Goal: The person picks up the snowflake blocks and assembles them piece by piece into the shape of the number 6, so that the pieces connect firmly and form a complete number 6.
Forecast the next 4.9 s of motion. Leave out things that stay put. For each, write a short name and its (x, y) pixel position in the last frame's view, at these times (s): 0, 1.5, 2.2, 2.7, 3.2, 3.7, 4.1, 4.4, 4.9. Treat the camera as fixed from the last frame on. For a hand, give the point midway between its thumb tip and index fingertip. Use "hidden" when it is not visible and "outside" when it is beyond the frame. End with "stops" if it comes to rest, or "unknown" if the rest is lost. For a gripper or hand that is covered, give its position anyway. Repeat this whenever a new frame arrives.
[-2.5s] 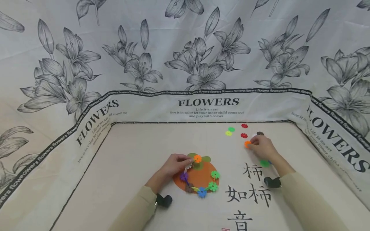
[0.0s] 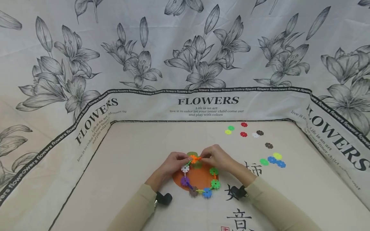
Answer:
red snowflake block: (243, 134) (241, 137) (237, 141) (233, 144) (231, 147) (227, 152) (223, 154) (219, 156) (212, 159)
right hand: (205, 160) (249, 138) (242, 141) (239, 143) (237, 146) (233, 149) (229, 152) (226, 154) (220, 157)

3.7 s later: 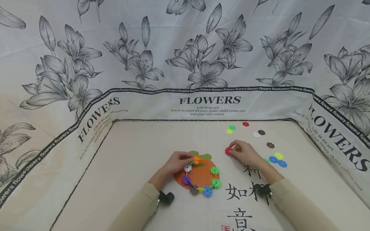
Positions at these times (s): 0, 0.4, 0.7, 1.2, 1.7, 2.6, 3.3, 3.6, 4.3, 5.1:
red snowflake block: (228, 151) (224, 154) (220, 156) (214, 158) (211, 158) (208, 159) (207, 158) (207, 158) (208, 159) (217, 156)
right hand: (234, 149) (230, 151) (227, 154) (221, 157) (220, 157) (217, 158) (216, 158) (215, 158) (216, 158) (226, 153)

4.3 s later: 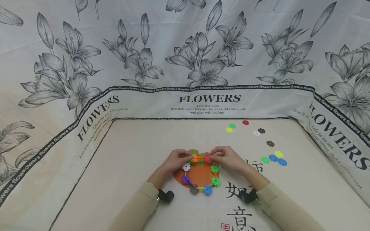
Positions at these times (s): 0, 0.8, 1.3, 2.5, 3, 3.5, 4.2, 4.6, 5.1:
red snowflake block: (208, 158) (217, 154) (217, 154) (217, 154) (217, 154) (210, 156) (206, 157) (206, 157) (203, 157)
right hand: (216, 156) (226, 152) (218, 169) (218, 160) (224, 154) (217, 157) (214, 156) (212, 156) (209, 156)

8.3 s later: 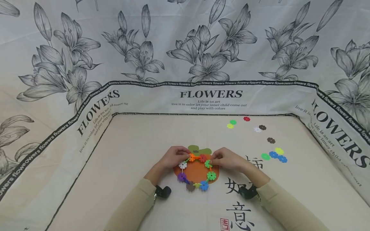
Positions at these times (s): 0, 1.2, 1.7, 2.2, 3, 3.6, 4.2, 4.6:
orange snowflake block: (197, 157) (197, 157) (197, 157) (197, 157) (196, 155) (196, 154) (193, 156) (190, 160)
red snowflake block: (202, 158) (203, 157) (202, 157) (202, 157) (202, 155) (201, 154) (198, 154) (194, 156)
yellow snowflake block: (230, 126) (230, 126) (229, 126) (227, 129) (210, 155) (207, 156) (204, 155) (200, 156)
right hand: (216, 163) (237, 133) (236, 126) (234, 130) (218, 157) (215, 159) (211, 157) (207, 157)

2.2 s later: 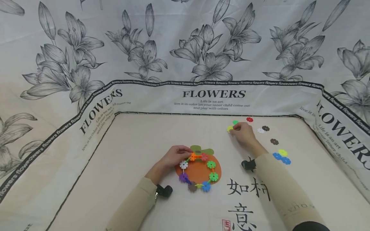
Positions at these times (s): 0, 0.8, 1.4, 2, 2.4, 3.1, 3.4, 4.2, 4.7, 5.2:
orange snowflake block: (199, 157) (198, 156) (198, 154) (195, 157) (192, 160) stops
red snowflake block: (205, 157) (204, 155) (203, 154) (200, 154) (196, 156) stops
yellow snowflake block: (230, 129) (212, 155) (209, 157) (206, 155) (202, 156) stops
right hand: (237, 130) (221, 158) (217, 160) (214, 157) (210, 157) (208, 159) (207, 159) (215, 161) stops

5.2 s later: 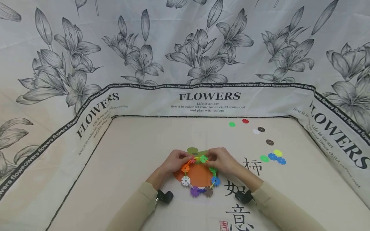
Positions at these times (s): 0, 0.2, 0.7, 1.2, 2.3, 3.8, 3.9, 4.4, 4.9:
brown snowflake block: (269, 142) (269, 142) (269, 142) (269, 142) (267, 141) (197, 149) (196, 149) (192, 152) (192, 153)
left hand: (198, 158) (198, 158) (193, 157) (191, 167) (192, 166) (195, 161) stops
right hand: (210, 161) (209, 162) (214, 158) (263, 143) (273, 141) (201, 150) (199, 150) (196, 154) (196, 157)

